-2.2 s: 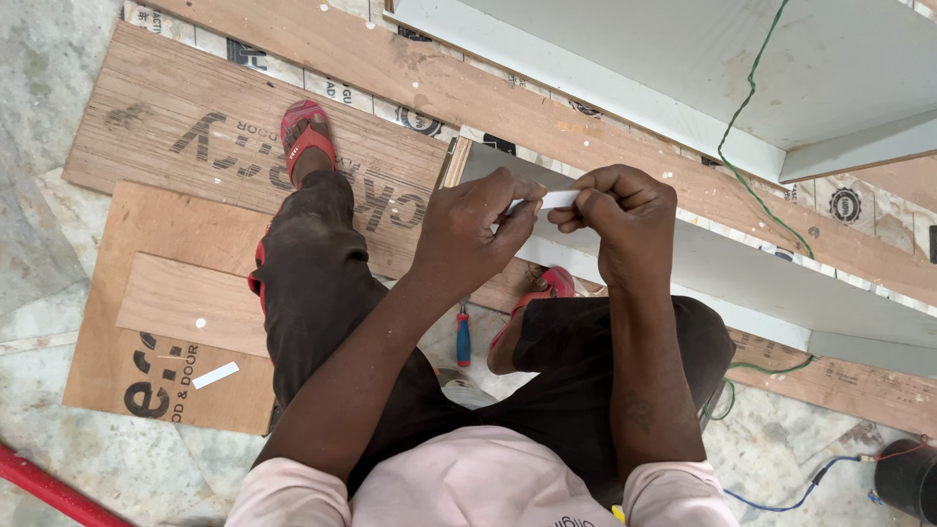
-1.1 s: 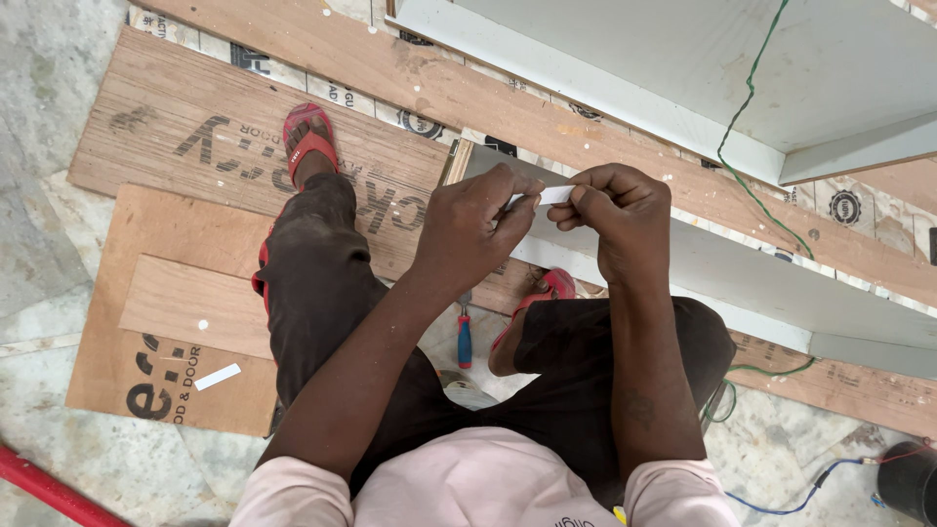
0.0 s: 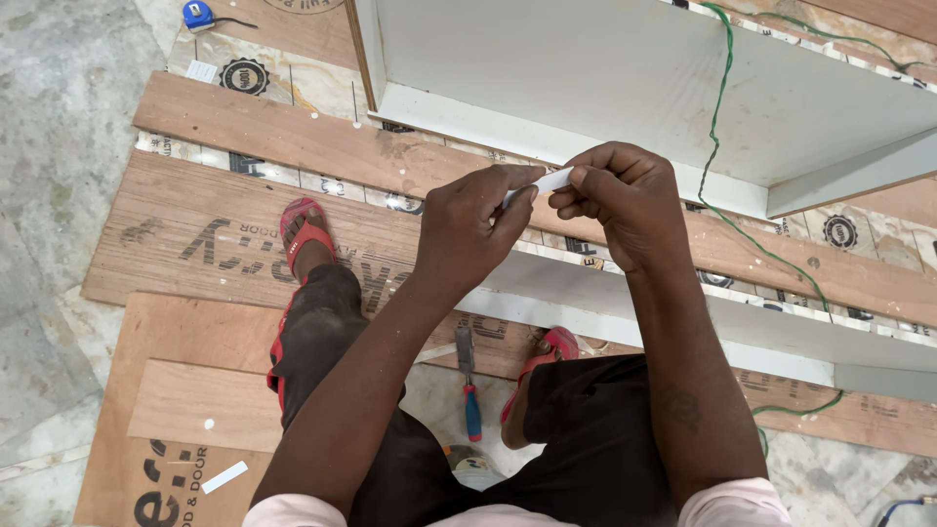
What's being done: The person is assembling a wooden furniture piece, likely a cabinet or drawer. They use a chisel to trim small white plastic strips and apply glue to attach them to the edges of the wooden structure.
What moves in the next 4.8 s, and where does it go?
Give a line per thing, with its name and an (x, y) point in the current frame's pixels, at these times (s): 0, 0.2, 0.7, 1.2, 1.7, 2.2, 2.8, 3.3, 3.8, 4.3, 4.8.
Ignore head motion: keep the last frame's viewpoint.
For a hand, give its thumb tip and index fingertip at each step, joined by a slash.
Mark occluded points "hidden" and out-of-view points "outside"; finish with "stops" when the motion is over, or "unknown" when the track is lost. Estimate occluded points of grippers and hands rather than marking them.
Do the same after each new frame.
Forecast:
short white plastic edge strip: (548, 183) (551, 186) (546, 190) (537, 203) (538, 194) (542, 190) (557, 173) (559, 177) (567, 172) (565, 173) (566, 184)
left hand: (533, 191)/(536, 170) (534, 194)/(536, 175) (531, 198)/(534, 179) (519, 204)/(529, 185) (518, 193)/(530, 185) (535, 203)/(536, 185) (528, 192)/(538, 194) (503, 171)/(535, 181) (499, 169)/(537, 180) (529, 191)/(526, 190) (533, 198)/(528, 195)
right hand: (579, 167)/(573, 169) (582, 171)/(574, 170) (579, 174)/(569, 175) (574, 199)/(567, 197) (593, 181)/(576, 188) (557, 187)/(571, 195) (573, 171)/(572, 173) (594, 162)/(582, 175) (606, 160)/(588, 165) (625, 164)/(618, 179) (634, 156)/(611, 168)

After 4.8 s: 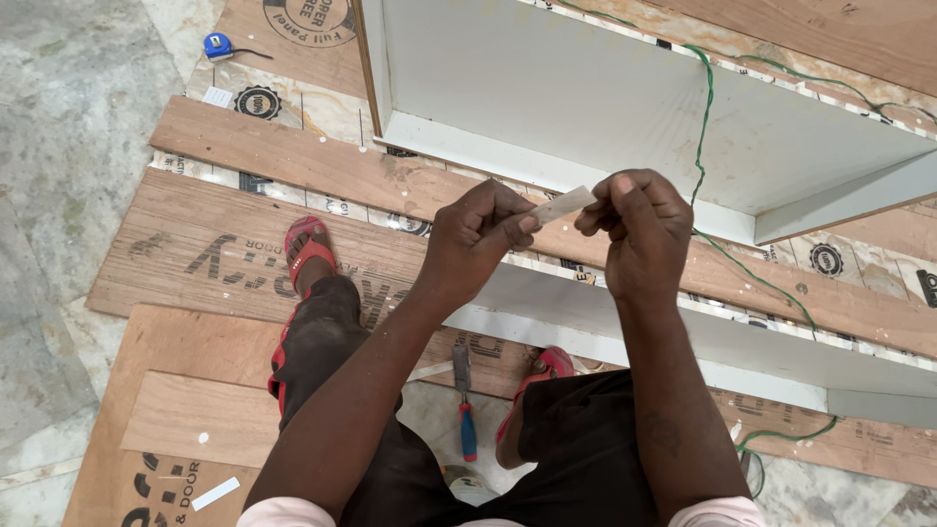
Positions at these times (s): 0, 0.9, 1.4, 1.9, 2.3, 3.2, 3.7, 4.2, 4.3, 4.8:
short white plastic edge strip: (562, 206) (538, 174) (550, 195) (551, 201) (543, 197) (539, 179) (538, 187) (519, 183) (525, 172) (545, 209)
left hand: (532, 218)/(527, 216) (504, 212)/(531, 203) (544, 221)/(541, 226) (531, 210)/(531, 221) (538, 211)/(531, 223) (530, 220)/(532, 209) (527, 225)/(520, 210) (504, 192)/(493, 203) (515, 202)/(508, 206) (524, 239)/(518, 233)
right hand: (625, 181)/(605, 192) (570, 201)/(605, 212) (541, 209)/(580, 234) (532, 215)/(571, 240) (534, 212)/(559, 241) (541, 206)/(575, 225) (541, 218)/(564, 238) (525, 217)/(569, 238) (522, 220)/(568, 235) (519, 233)/(565, 240)

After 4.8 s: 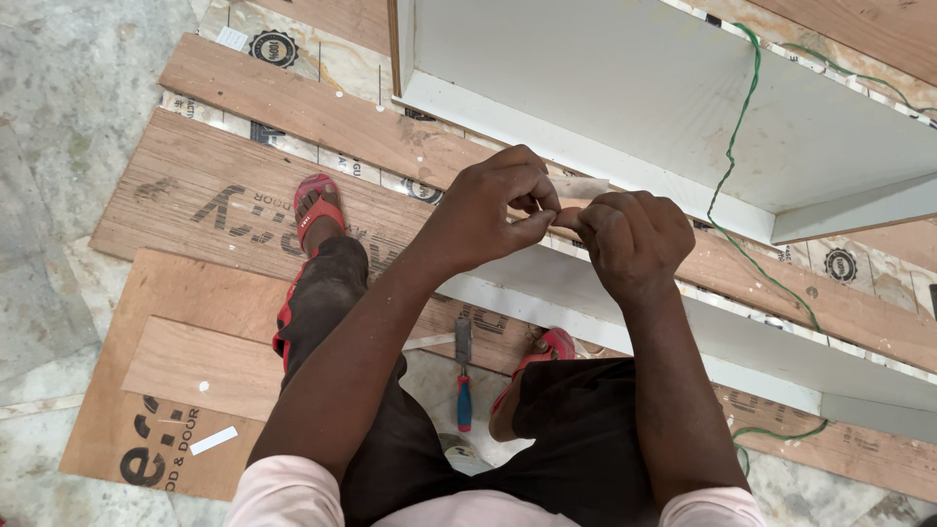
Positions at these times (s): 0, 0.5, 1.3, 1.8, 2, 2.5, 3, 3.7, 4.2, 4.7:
short white plastic edge strip: (577, 187) (584, 185) (581, 185) (576, 184) (574, 175) (582, 183) (579, 186) (575, 177) (562, 167) (575, 171)
left hand: (551, 218)/(546, 210) (543, 216)/(539, 206) (551, 214)/(551, 204) (543, 215)/(541, 204) (534, 207)/(531, 200) (554, 213)/(555, 204) (545, 211)/(541, 202) (551, 209)/(547, 196) (528, 201)/(526, 192) (549, 199)/(550, 188)
right hand: (547, 211)/(595, 222) (552, 202)/(597, 219) (556, 204)/(599, 224) (552, 199)/(591, 219) (557, 197)/(605, 210) (553, 205)/(604, 215) (552, 202)/(601, 216) (564, 194)/(593, 226) (554, 196)/(595, 226) (560, 200)/(611, 218)

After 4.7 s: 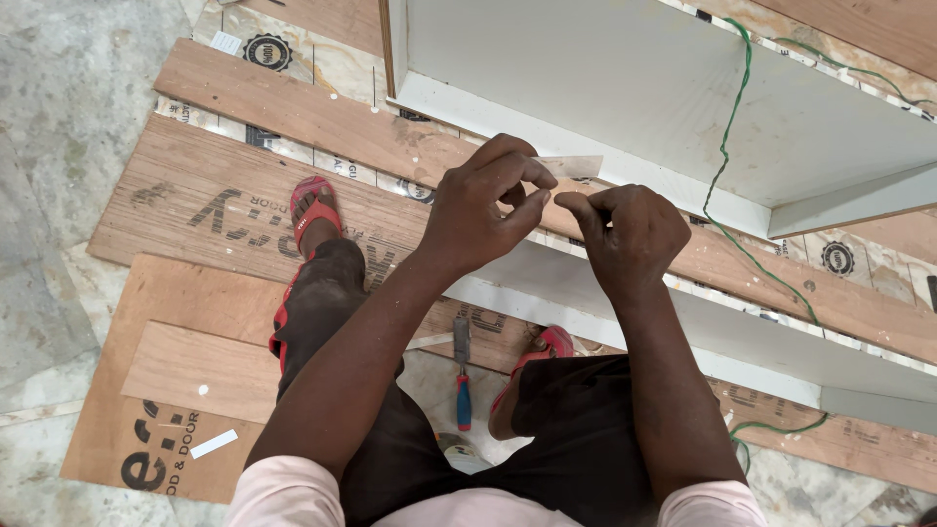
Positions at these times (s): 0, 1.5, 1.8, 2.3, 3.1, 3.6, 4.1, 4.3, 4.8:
short white plastic edge strip: (568, 167) (548, 133) (582, 177) (590, 165) (577, 179) (587, 179) (548, 165) (623, 216) (722, 398)
left hand: (543, 195)/(544, 184) (530, 159)/(523, 159) (551, 184)/(549, 187) (557, 196)/(543, 178) (561, 192)/(554, 205) (560, 180)/(564, 200) (544, 196)/(548, 163) (618, 254)/(620, 219) (714, 393)/(706, 388)
right hand: (554, 196)/(605, 213) (625, 160)/(628, 161) (584, 179)/(586, 158) (598, 166)/(597, 176) (620, 162)/(608, 170) (621, 157)/(609, 157) (695, 215)/(690, 201) (679, 299)/(684, 289) (560, 504)/(560, 512)

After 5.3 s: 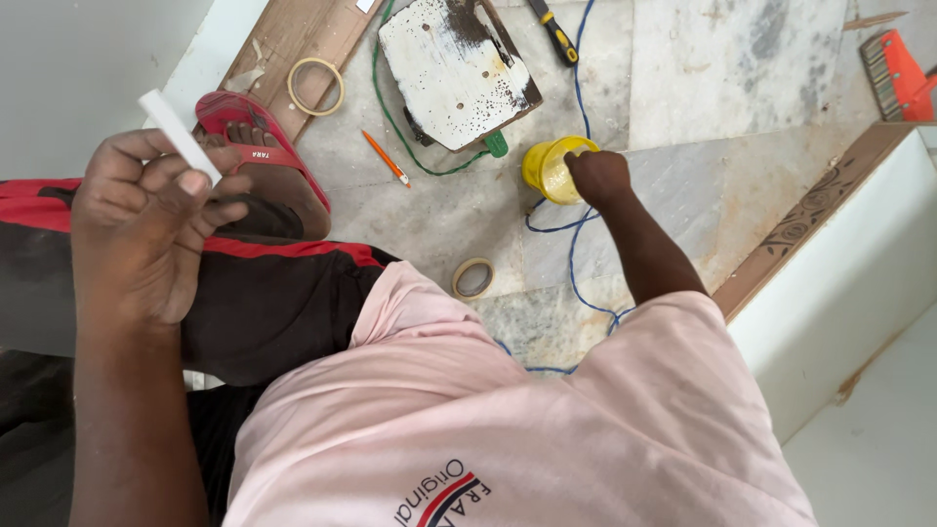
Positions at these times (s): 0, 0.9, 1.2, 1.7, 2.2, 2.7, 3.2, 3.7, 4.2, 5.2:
short white plastic edge strip: (180, 138) (178, 147) (185, 144) (148, 174) outside outside outside outside outside outside
long glue applicator strip: hidden hidden (605, 176) (527, 77) (60, 216) outside outside outside outside outside
left hand: (196, 170)/(179, 143) (198, 177)/(189, 156) (205, 177)/(200, 151) (140, 232)/(160, 176) outside outside outside outside outside outside
right hand: (579, 166)/(575, 164) (596, 175)/(599, 176) (646, 184)/(643, 182) (565, 104)/(555, 88) (133, 189)/(82, 184) outside outside outside outside outside

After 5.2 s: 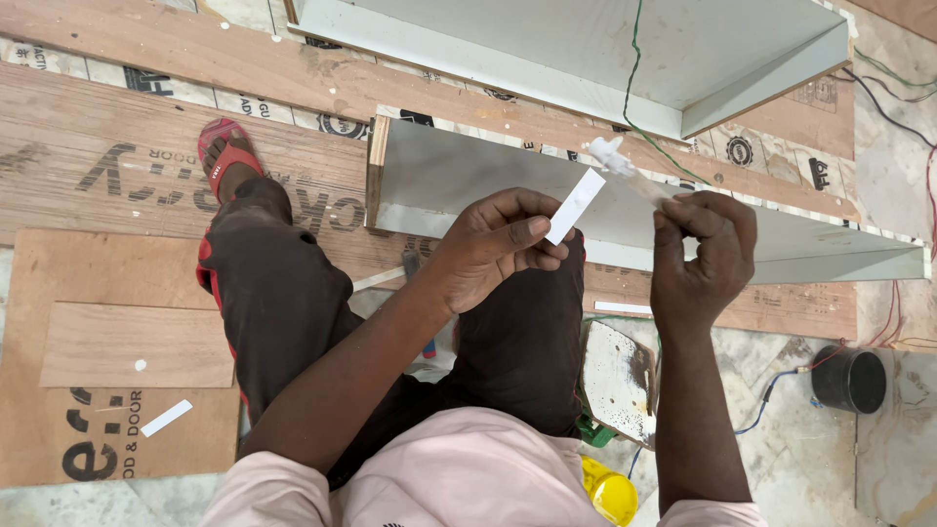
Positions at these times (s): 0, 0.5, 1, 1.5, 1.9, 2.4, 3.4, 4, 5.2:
short white plastic edge strip: (574, 206) (573, 205) (550, 186) (536, 185) (526, 192) (515, 205) (494, 186) (491, 184) (493, 175)
long glue applicator strip: (631, 176) (649, 167) (645, 190) (615, 164) (604, 161) (582, 161) (538, 228) (545, 220) (555, 232)
left hand: (537, 219)/(556, 211) (535, 219)/(555, 210) (529, 214)/(548, 192) (528, 215)/(549, 189) (487, 181)/(507, 139) (492, 198)/(511, 170) (468, 182)/(480, 152) (468, 180)/(481, 149) (466, 180)/(474, 144)
right hand: (661, 208)/(669, 208) (663, 210)/(681, 207) (599, 235)/(603, 219) (560, 206)/(575, 194) (555, 212)/(572, 194) (543, 217)/(556, 196) (563, 269)/(566, 233) (571, 258)/(573, 226) (581, 274)/(589, 242)

